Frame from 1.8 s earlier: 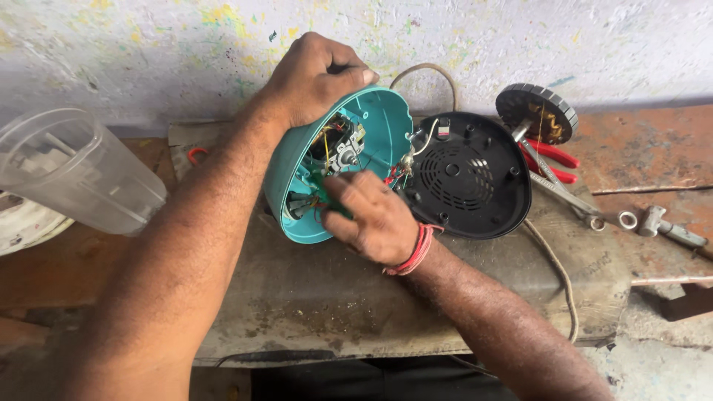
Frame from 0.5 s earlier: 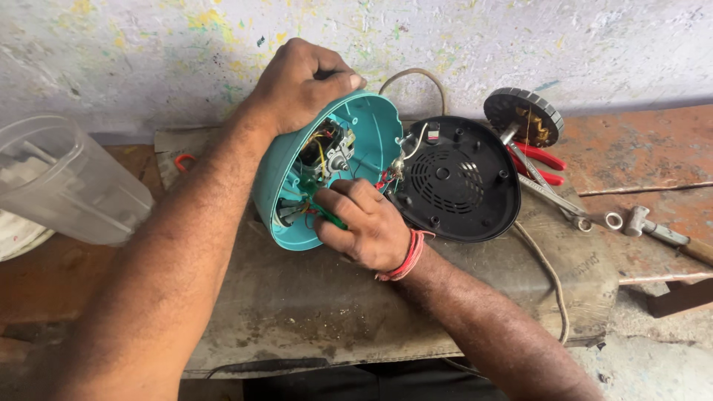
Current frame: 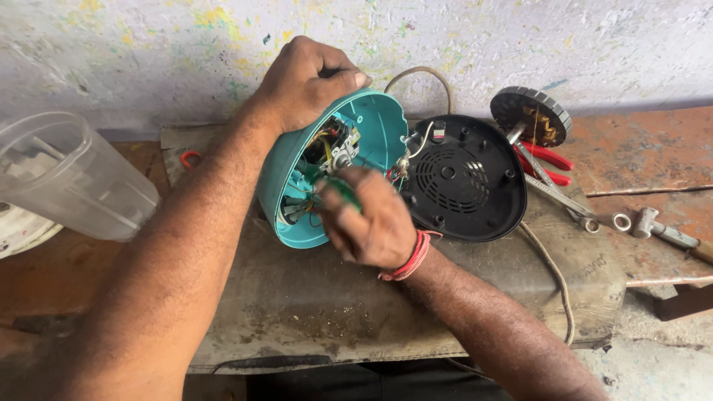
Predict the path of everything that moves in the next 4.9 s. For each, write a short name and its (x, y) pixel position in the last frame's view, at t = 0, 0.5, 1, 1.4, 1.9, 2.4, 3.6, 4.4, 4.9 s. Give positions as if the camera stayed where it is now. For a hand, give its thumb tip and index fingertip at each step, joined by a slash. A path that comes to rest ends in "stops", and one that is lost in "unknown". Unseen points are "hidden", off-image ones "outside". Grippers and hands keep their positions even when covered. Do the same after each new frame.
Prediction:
green-handled screwdriver: (324, 183) (322, 175) (321, 178) (324, 176) (309, 199) (344, 203) (342, 217) (340, 212) (340, 211)
right hand: (331, 216)/(326, 189) (330, 199)/(336, 161) (332, 204)/(328, 180) (341, 208)/(332, 183) (338, 242)/(330, 227) (363, 233)/(358, 217) (349, 235)/(359, 225) (349, 233)/(351, 218) (349, 234)/(351, 218)

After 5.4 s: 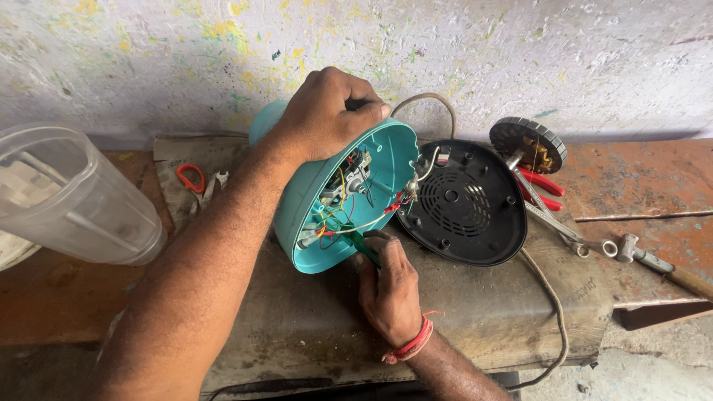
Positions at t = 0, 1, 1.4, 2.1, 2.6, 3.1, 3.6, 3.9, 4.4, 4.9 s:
left hand: (386, 112)/(379, 113) (385, 112)/(379, 113) (386, 112)/(378, 113) (385, 111)/(377, 111) (384, 109)/(375, 110) (375, 93)/(373, 94) (315, 232)/(279, 164) (336, 251)/(296, 214) stops
right hand: (361, 256)/(367, 242) (362, 249)/(369, 236) (354, 243)/(356, 237) (358, 259)/(348, 234) (361, 259)/(355, 250) (356, 251)/(363, 241) (359, 244)/(369, 233) (353, 255)/(363, 237) (352, 257)/(365, 230) (363, 248)/(368, 235)

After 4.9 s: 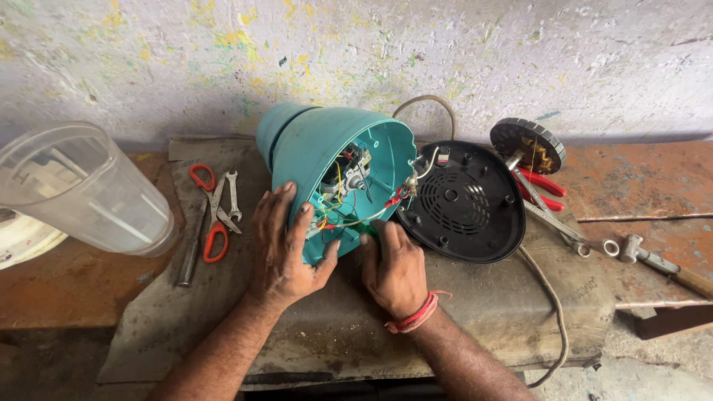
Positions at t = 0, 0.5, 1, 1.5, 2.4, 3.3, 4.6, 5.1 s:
right hand: (365, 240)/(369, 227) (365, 239)/(364, 225) (367, 247)/(359, 237) (369, 247)/(360, 233) (366, 247)/(366, 226) (369, 242)/(379, 218) (372, 236)/(386, 213) (377, 232)/(381, 221)

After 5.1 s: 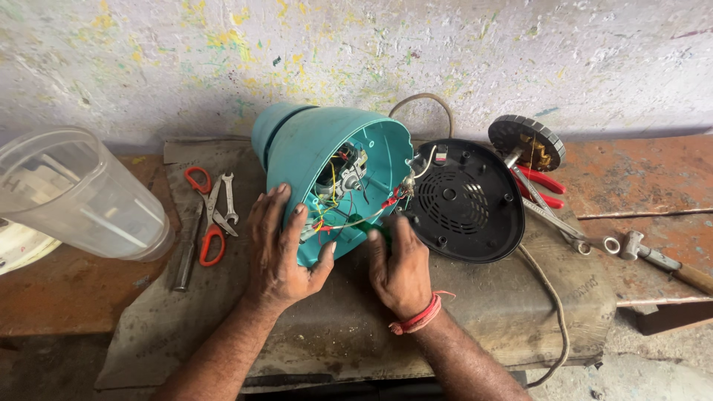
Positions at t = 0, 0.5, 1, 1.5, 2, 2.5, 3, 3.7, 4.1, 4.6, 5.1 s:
right hand: (373, 235)/(378, 223) (372, 234)/(373, 227) (377, 250)/(370, 242) (367, 247)/(364, 230) (365, 250)/(363, 233) (369, 236)/(372, 226) (368, 237)/(371, 223) (369, 233)/(386, 212) (364, 241)/(375, 217) (370, 234)/(381, 214) (369, 235)/(380, 212)

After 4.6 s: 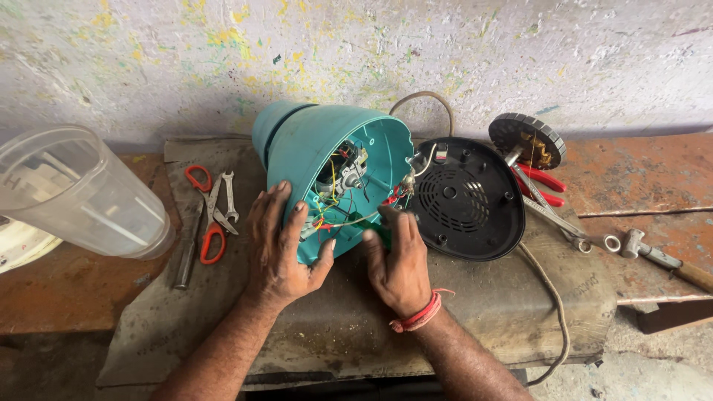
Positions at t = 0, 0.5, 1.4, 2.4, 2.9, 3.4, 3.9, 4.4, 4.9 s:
teal mixer motor housing: (333, 175) (334, 175) (335, 176) (335, 175) (333, 174) (332, 175) (339, 182) (348, 191) (336, 197)
green-handled screwdriver: (362, 223) (362, 223) (364, 222) (360, 225) (360, 220) (358, 231) (462, 242) (398, 189) (397, 188)
right hand: (371, 232)/(382, 212) (370, 233)/(381, 211) (371, 233)/(390, 207) (376, 233)/(376, 222) (375, 234)/(377, 223) (365, 245)/(365, 231) (472, 268)/(482, 255) (401, 205)/(403, 190) (400, 217)/(404, 195)

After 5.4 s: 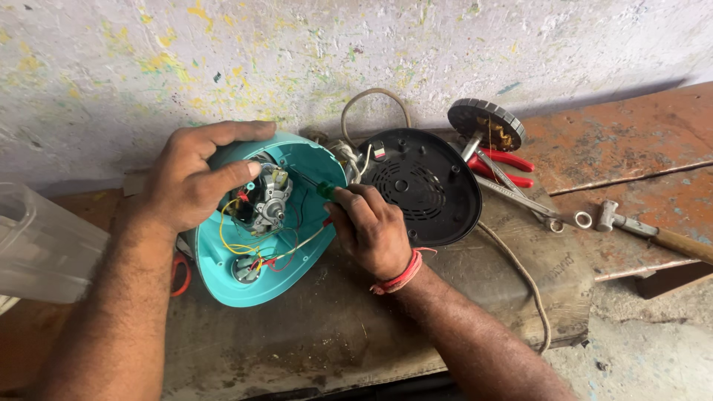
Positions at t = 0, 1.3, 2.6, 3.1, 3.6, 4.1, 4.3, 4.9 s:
left hand: (252, 170)/(268, 136) (241, 182)/(269, 140) (246, 175)/(274, 136) (245, 175)/(274, 134) (247, 175)/(273, 133) (270, 169)/(287, 132) (268, 174)/(286, 136) (275, 160)/(282, 134)
right hand: (328, 208)/(334, 190) (325, 213)/(332, 187) (329, 207)/(337, 183) (330, 212)/(334, 186) (333, 210)/(337, 185) (342, 206)/(346, 185) (340, 229)/(331, 209) (331, 227)/(339, 189)

